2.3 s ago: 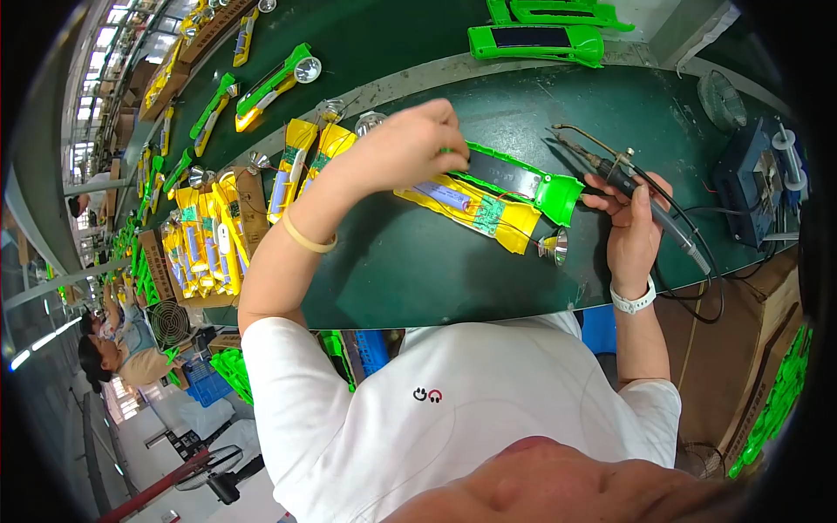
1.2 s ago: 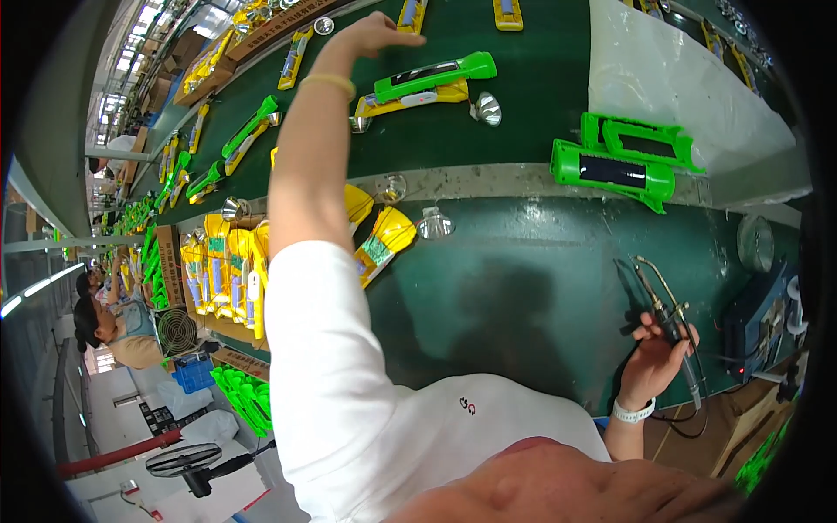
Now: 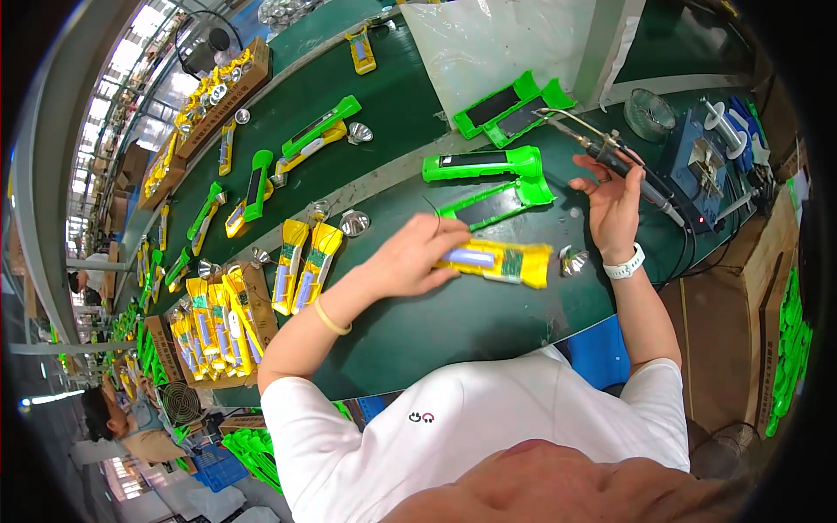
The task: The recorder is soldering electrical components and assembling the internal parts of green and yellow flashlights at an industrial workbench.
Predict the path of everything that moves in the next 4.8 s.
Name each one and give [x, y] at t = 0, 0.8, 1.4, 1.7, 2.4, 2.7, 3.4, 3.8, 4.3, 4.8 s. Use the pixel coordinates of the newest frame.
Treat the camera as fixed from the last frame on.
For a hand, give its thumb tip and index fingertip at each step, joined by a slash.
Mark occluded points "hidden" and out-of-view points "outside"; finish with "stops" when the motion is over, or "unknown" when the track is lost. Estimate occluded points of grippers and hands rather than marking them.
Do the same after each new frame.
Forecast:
soldering iron: [625, 170] [592, 136] [605, 148] [620, 198] [596, 286] [590, 287] [585, 295] [588, 294] [594, 288] [592, 300]
green flashlight shell: [494, 205] [473, 242] [483, 234] stops
yellow flashlight body: [492, 261] [474, 284] [470, 277] [470, 277] [489, 276] [492, 275] [490, 274] [488, 274] [482, 269] [490, 272]
left hand: [453, 273]/[468, 240] [438, 291]/[449, 261] [434, 306]/[416, 250] [440, 287]/[401, 222] [491, 274]/[495, 267] [484, 283]/[486, 277] [479, 285]/[479, 278] [479, 285]/[479, 278] [447, 274]/[448, 266] [473, 288]/[490, 279]
right hand: [640, 170]/[614, 149] [607, 135]/[572, 123] [633, 156]/[602, 137] [660, 218]/[630, 193] [601, 284]/[600, 273] [588, 284]/[596, 274] [567, 292]/[580, 283] [583, 293]/[594, 281] [597, 287]/[601, 274] [585, 295]/[596, 286]

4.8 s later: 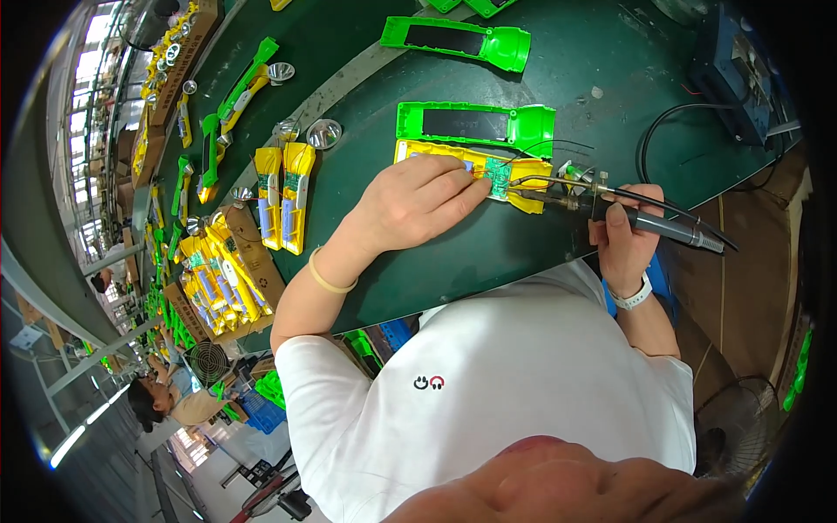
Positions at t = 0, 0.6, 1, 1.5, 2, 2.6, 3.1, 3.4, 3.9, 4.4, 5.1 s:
soldering iron: [617, 213] [610, 218] [636, 211] [688, 150] [643, 127] [613, 138] [602, 94] [603, 93] [605, 94] [549, 113] [533, 109]
left hand: [462, 197]/[481, 186] [460, 196]/[488, 184] [464, 193]/[487, 182] [503, 141]/[495, 128] [494, 141]/[494, 134] [491, 144]/[496, 136] [492, 142]/[495, 134] [495, 143]/[496, 135] [442, 140]/[441, 126] [420, 138]/[423, 132] [421, 131]/[421, 131]
right hand: [609, 207]/[623, 195] [588, 215]/[604, 200] [639, 210]/[645, 195] [707, 155]/[700, 140] [645, 115]/[649, 109] [601, 135]/[617, 123] [597, 88]/[597, 69] [596, 90]/[598, 74] [593, 97]/[601, 81] [529, 112]/[544, 97] [507, 118]/[522, 104]

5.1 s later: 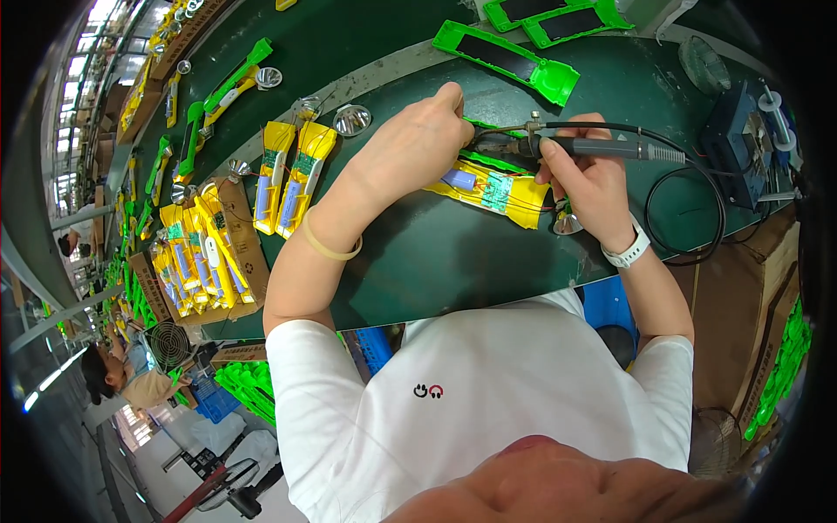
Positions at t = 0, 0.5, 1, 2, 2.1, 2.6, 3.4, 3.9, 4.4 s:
soldering iron: [569, 146] [622, 103] [626, 124] [625, 127] [627, 133] [628, 132] [623, 124] [682, 176] [658, 195]
green flashlight shell: [497, 145] [497, 145] [497, 145] [495, 185] [442, 86] [311, 13] stops
yellow flashlight body: [481, 187] [481, 187] [481, 187] [493, 212] [437, 112] [301, 39] stops
green flashlight shell: [505, 61] [505, 61] [519, 90] [523, 92] [560, 112] [525, 97] [506, 123] [501, 142] [491, 141]
yellow flashlight body: [285, 4] [285, 4] [285, 4] [285, 4] [285, 4] [268, 6] [502, 185] stops
left hand: [453, 141]/[453, 142] [452, 141]/[450, 142] [453, 142]/[449, 142] [441, 201]/[445, 171] [389, 126]/[381, 88] [275, 5]/[241, 14] [451, 200]/[466, 155] [462, 203]/[466, 136] [462, 201]/[467, 153]
right hand: [545, 149]/[558, 139] [625, 96]/[619, 90] [639, 120]/[620, 104] [644, 132]/[627, 112] [647, 137]/[631, 116] [652, 145]/[635, 122] [643, 126]/[619, 112] [710, 194]/[691, 170] [679, 194]/[673, 179]

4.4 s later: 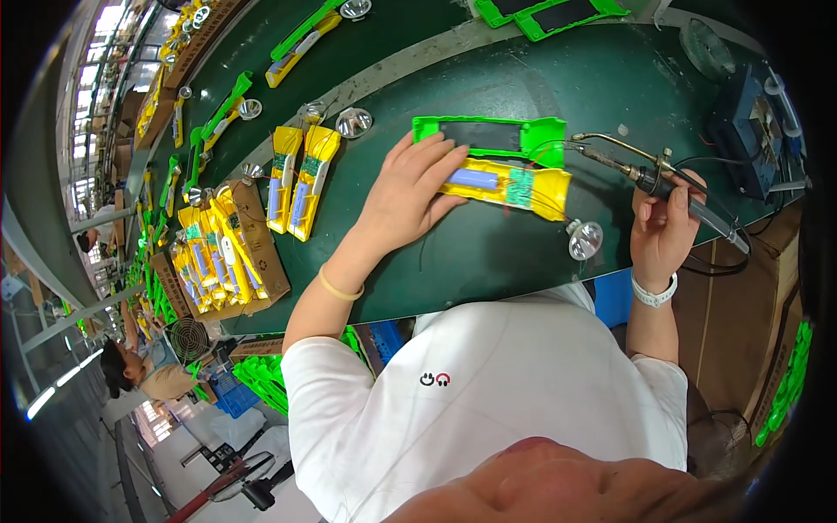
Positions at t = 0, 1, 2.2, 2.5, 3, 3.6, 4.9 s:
soldering iron: [660, 188] [605, 197] [620, 199] [613, 197] [605, 194] [651, 188] [611, 153]
yellow flashlight body: [500, 184] [491, 182] [477, 179] [486, 180] stops
left hand: [462, 198]/[464, 150] [478, 191]/[476, 183] [464, 222]/[465, 210] [471, 202]/[488, 191] [471, 208]/[488, 196] [502, 148]/[501, 118] [486, 159]/[493, 152]
right hand: [683, 187]/[677, 172] [584, 191]/[599, 177] [616, 191]/[623, 177] [608, 188]/[617, 177] [586, 189]/[601, 172] [664, 182]/[661, 173] [591, 153]/[602, 137]

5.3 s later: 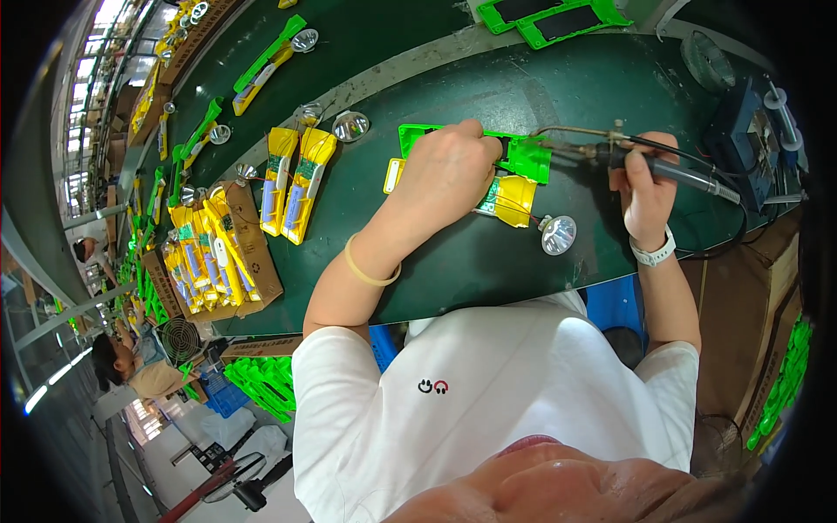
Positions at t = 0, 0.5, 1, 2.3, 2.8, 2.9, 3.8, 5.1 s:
soldering iron: [634, 160] [583, 120] [589, 126] [539, 153] [541, 144] [569, 145] [546, 153] [644, 146]
left hand: [480, 165]/[486, 159] [482, 168]/[483, 165] [491, 169]/[492, 164] [423, 153]/[430, 148] [423, 151]/[424, 149] stops
right hand: [625, 156]/[634, 142] [578, 119]/[578, 102] [581, 121]/[579, 111] [522, 155]/[538, 134] [530, 146]/[544, 132] [563, 138]/[573, 131] [532, 151]/[545, 136] [650, 138]/[647, 135]

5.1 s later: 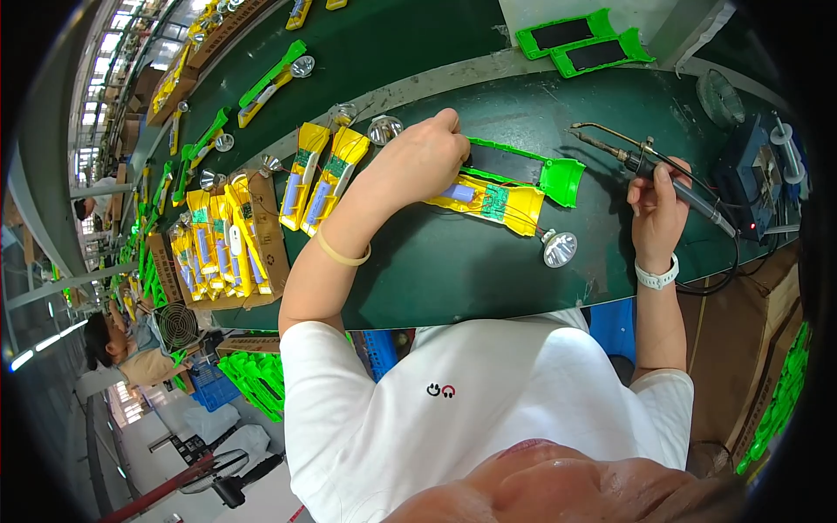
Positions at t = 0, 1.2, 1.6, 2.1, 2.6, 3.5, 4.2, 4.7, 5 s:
soldering iron: [657, 174] [669, 185] [712, 198] [720, 193] [685, 190] [578, 230] [582, 223] [594, 226] [590, 231]
yellow flashlight body: [298, 13] [298, 13] outside [603, 110] [473, 201] [475, 205] [473, 205] [463, 200] [470, 202]
green flashlight shell: [600, 54] [600, 54] [600, 54] [587, 67] [476, 159] stops
left hand: [455, 158]/[457, 156] [348, 8]/[315, 10] outside [563, 131]/[564, 101] [437, 207]/[447, 177] [462, 210]/[462, 204] [461, 210]/[462, 204] [440, 227]/[452, 213] [453, 221]/[467, 210]
right hand: [663, 167]/[660, 165] [675, 178]/[671, 171] [722, 205]/[717, 190] [735, 215]/[722, 203] [705, 197]/[694, 179] [572, 228]/[591, 218] [583, 221]/[599, 211] [593, 220]/[605, 211] [586, 228]/[602, 219]

